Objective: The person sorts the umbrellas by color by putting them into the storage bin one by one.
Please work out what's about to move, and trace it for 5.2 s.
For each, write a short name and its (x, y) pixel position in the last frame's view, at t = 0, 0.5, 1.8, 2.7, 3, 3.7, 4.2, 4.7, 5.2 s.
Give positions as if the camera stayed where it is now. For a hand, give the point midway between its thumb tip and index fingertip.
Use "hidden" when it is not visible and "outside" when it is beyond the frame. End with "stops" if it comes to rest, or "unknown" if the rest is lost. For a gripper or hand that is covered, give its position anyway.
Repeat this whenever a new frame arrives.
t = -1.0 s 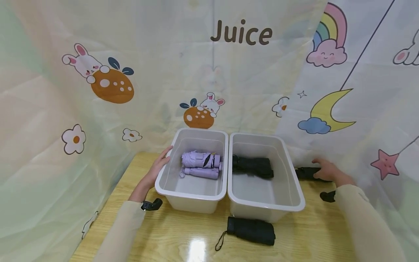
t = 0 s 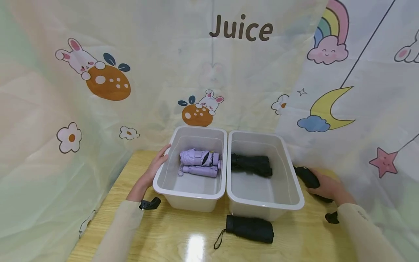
black folded umbrella: (314, 183) (318, 183) (259, 154) (252, 169) (252, 171) (251, 174) (251, 176) (251, 177) (252, 180)
right hand: (310, 180) (316, 179) (259, 154) (249, 170) (248, 171) (246, 175) (246, 176) (249, 174) (252, 156)

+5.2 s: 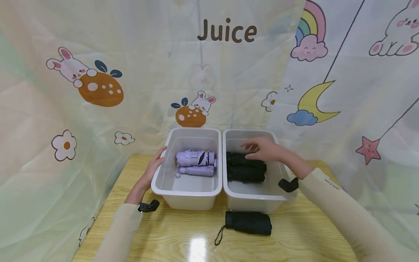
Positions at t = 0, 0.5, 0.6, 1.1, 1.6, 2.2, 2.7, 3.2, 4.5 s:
black folded umbrella with wrist strap: (248, 223) (248, 223) (248, 223) (248, 222) (248, 223) (251, 232) (252, 239) (262, 184) (248, 156)
right hand: (245, 153) (247, 191) (246, 202) (235, 240) (236, 232) (239, 237) (240, 242) (250, 189) (239, 158)

